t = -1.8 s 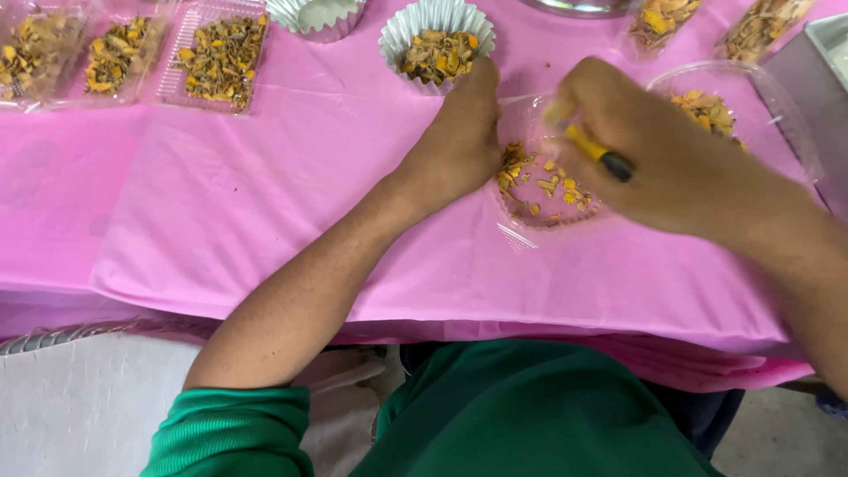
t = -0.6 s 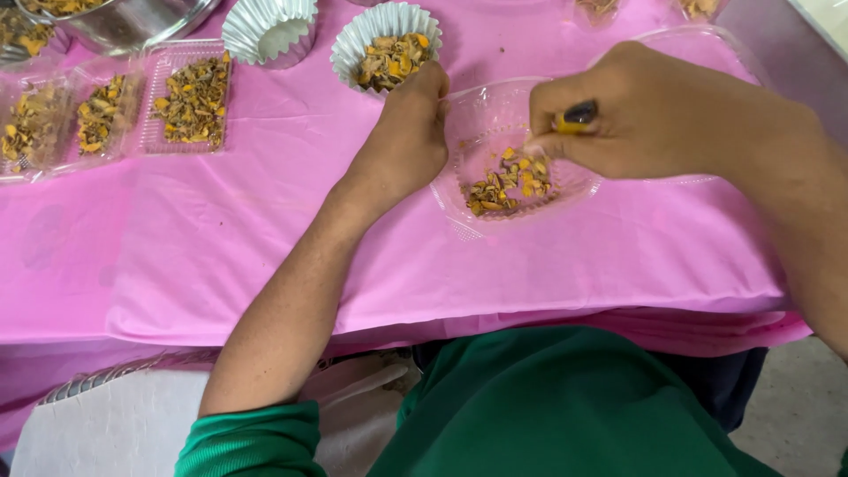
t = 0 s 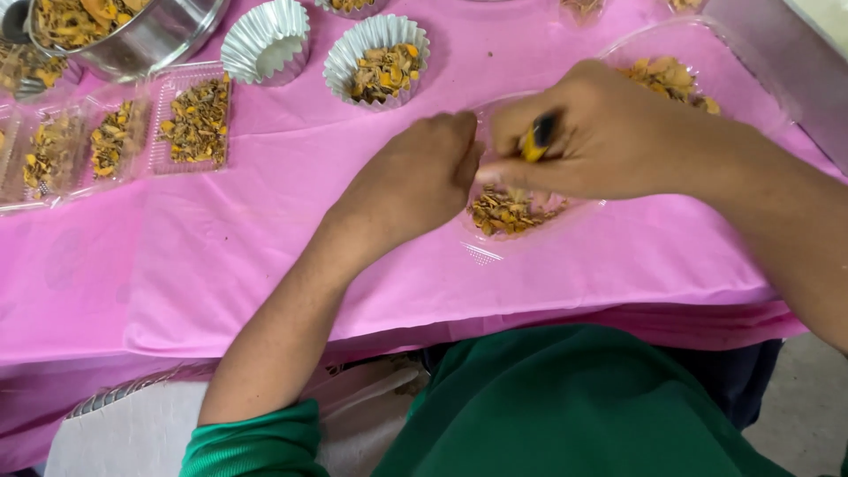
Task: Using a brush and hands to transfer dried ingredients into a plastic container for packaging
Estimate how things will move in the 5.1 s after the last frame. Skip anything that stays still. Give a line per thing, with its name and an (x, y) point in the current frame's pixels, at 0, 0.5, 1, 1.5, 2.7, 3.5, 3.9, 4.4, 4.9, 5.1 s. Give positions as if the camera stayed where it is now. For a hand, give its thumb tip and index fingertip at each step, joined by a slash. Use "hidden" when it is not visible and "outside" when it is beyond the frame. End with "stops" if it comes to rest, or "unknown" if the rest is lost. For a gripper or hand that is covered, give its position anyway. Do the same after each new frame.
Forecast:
yellow-handled brush: (534, 146) (521, 96) (537, 94) (529, 110) (542, 110) (536, 121) (536, 118) (598, 52) (631, 112) (595, 155)
clear plastic clamshell container: (596, 133) (584, 112) (573, 110) stops
left hand: (472, 161)/(460, 180) (442, 160)/(460, 152) (460, 184)/(459, 198) (450, 188)/(454, 197) (465, 173)/(468, 188) (469, 180)/(480, 180) (486, 180)/(465, 185) (462, 115)/(436, 127) (478, 118)/(443, 124) (480, 112)/(444, 119)
right hand: (488, 179)/(524, 184) (485, 101)/(489, 117) (513, 88)/(506, 98) (507, 104)/(504, 114) (521, 114)/(517, 136) (515, 122)/(512, 142) (514, 120)/(507, 127) (561, 46)/(548, 38) (607, 103)/(594, 73) (564, 138)/(549, 113)

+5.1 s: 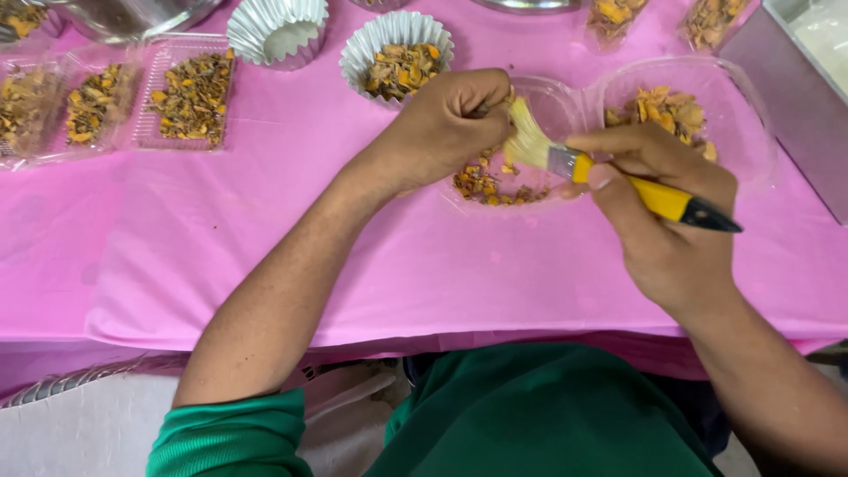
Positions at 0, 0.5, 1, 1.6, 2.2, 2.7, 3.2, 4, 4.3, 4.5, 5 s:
yellow-handled brush: (623, 183) (659, 144) (604, 193) (647, 164) (627, 183) (638, 197) (648, 206) (560, 115) (556, 136) (562, 110) (559, 132)
pinch of dried yellow-brown herb pieces: (509, 103) (516, 99) (512, 86) (517, 91) (513, 109) (576, 56) hidden hidden hidden hidden hidden
left hand: (503, 125)/(470, 128) (506, 120)/(475, 125) (504, 106)/(479, 116) (512, 96)/(485, 117) (520, 129)/(493, 136) (581, 60)/(550, 80) (612, 83)/(585, 99) (453, 104)/(468, 97) (443, 112)/(467, 104) (445, 118)/(459, 124) (461, 111)/(468, 124)
right hand: (594, 163)/(580, 136) (642, 144)/(634, 111) (590, 179)/(578, 145) (636, 156)/(627, 128) (609, 167)/(595, 139) (616, 185)/(610, 151) (624, 194)/(627, 162) (538, 126)/(524, 118) (541, 149)/(521, 142) (551, 127)/(535, 126) (537, 136)/(549, 154)

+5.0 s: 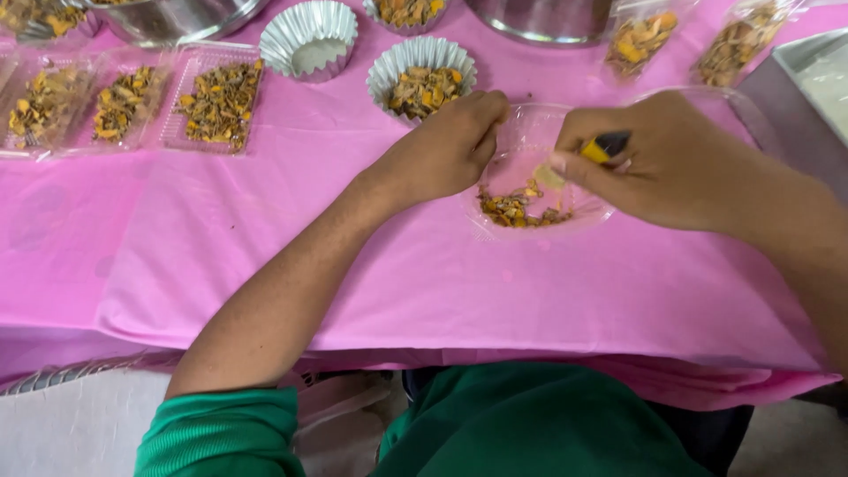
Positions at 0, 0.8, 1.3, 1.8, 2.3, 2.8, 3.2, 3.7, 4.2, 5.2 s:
yellow-handled brush: (587, 155) (558, 164) (609, 151) (604, 168) (599, 177) stops
clear plastic clamshell container: (623, 162) (629, 162) (647, 164) (644, 161) (629, 163) stops
left hand: (490, 129)/(495, 141) (508, 137)/(489, 153) (497, 146)/(488, 167) (466, 189)/(478, 203) (490, 218)/(485, 205) (460, 223)/(465, 239) (462, 221)/(470, 232) (459, 213)/(467, 224) (463, 215)/(472, 222) (495, 207)/(519, 203)
right hand: (565, 157)/(575, 175) (519, 163)/(525, 188) (576, 140)/(578, 172) (577, 160)/(577, 183) (568, 172)/(568, 196) stops

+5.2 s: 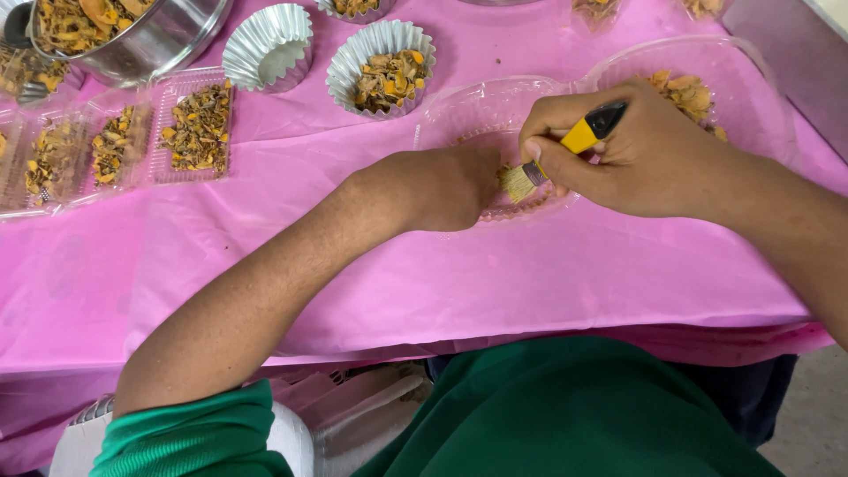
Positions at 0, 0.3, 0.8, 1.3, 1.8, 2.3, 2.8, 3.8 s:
yellow-handled brush: (566, 148) (565, 148) (687, 130) (627, 150) (594, 178) (660, 151) (623, 163) (643, 169)
pinch of dried yellow-brown herb pieces: hidden hidden (482, 131) (466, 110) (466, 111) (473, 111) (467, 100) (490, 137)
left hand: (467, 195)/(497, 184) (457, 193)/(493, 187) (481, 128)/(456, 151) (465, 105)/(453, 138) (467, 107)/(462, 139) (469, 104)/(453, 142) (468, 106)/(454, 143) (494, 140)/(473, 164)
right hand: (535, 145)/(535, 172) (536, 146)/(536, 171) (658, 105)/(625, 100) (607, 132)/(589, 110) (591, 154)/(570, 143) (662, 121)/(642, 109) (616, 139)/(588, 132) (635, 161)/(614, 127)

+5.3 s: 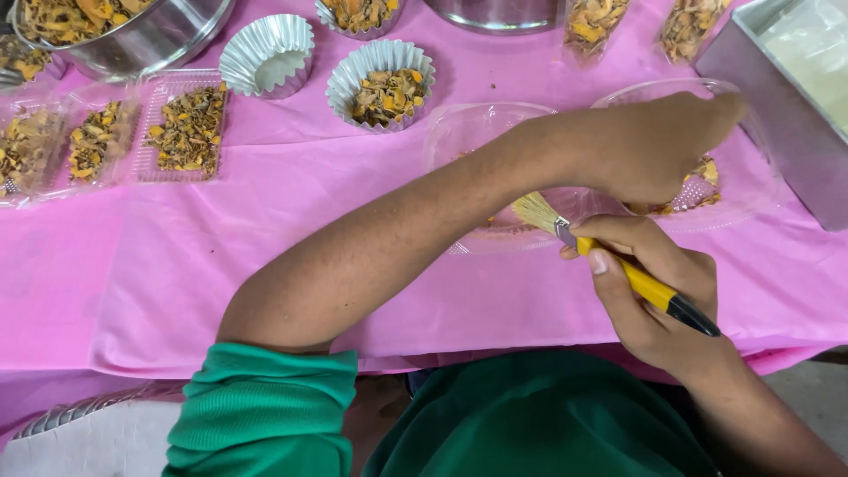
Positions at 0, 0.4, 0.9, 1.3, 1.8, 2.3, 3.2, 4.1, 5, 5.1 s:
yellow-handled brush: (615, 265) (613, 269) (611, 270) (605, 267) (593, 247) (533, 206) (523, 191) (567, 185) (554, 157) (588, 131)
clear plastic clamshell container: (587, 167) (587, 167) (587, 167) (587, 167) (587, 167) (567, 168) (575, 168) (579, 171) (594, 174) (589, 174)
left hand: (644, 172)/(699, 161) (655, 166)/(687, 158) (674, 164)/(749, 149) (768, 126)/(779, 91) (452, 82)/(447, 75) (437, 135)/(456, 113) (428, 173)/(464, 123) (423, 172)/(467, 131) (443, 162)/(475, 147) (462, 159)/(467, 169)
right hand: (597, 254)/(581, 232) (591, 258)/(578, 234) (589, 260)/(577, 235) (586, 259)/(576, 232) (575, 247)/(580, 220) (525, 225)/(505, 198) (519, 204)/(485, 194) (542, 193)/(566, 206) (510, 151)/(531, 190) (541, 117)/(556, 154)

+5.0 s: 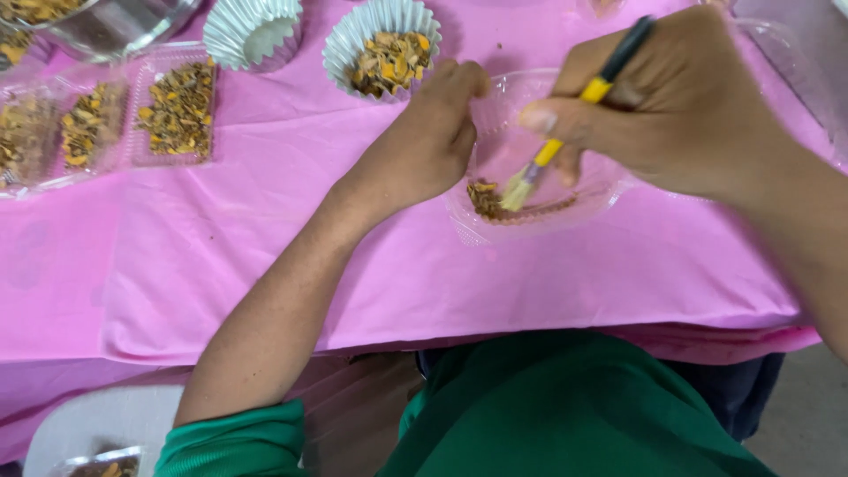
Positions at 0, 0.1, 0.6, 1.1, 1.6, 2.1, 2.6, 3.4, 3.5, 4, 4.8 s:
yellow-handled brush: (576, 115) (616, 82) (568, 136) (550, 165) (582, 129) (634, 127) (664, 114) (656, 130) (646, 126) (684, 114) (638, 194)
clear plastic clamshell container: (623, 133) (618, 132) (602, 110) stops
pinch of dried yellow-brown herb pieces: (485, 199) (485, 199) hidden hidden hidden (492, 86) (488, 92) (490, 89) (491, 87) (476, 42) outside
left hand: (448, 128)/(484, 109) (470, 124)/(475, 135) (495, 210)/(492, 180) (460, 211)/(456, 223) (472, 174)/(475, 184) (502, 100)/(489, 115) (513, 108)/(501, 119) (503, 107)/(491, 116) (507, 102)/(485, 116) (502, 51)/(476, 85) (661, 4)/(646, 34)
right hand: (524, 111)/(549, 154) (560, 68)/(578, 112) (533, 141)/(578, 161) (518, 174)/(560, 189) (548, 130)/(548, 148) (637, 114)/(621, 80) (658, 130)/(638, 86) (659, 149)/(640, 97) (649, 135)/(629, 95) (693, 102)/(672, 89) (638, 196)/(616, 167)

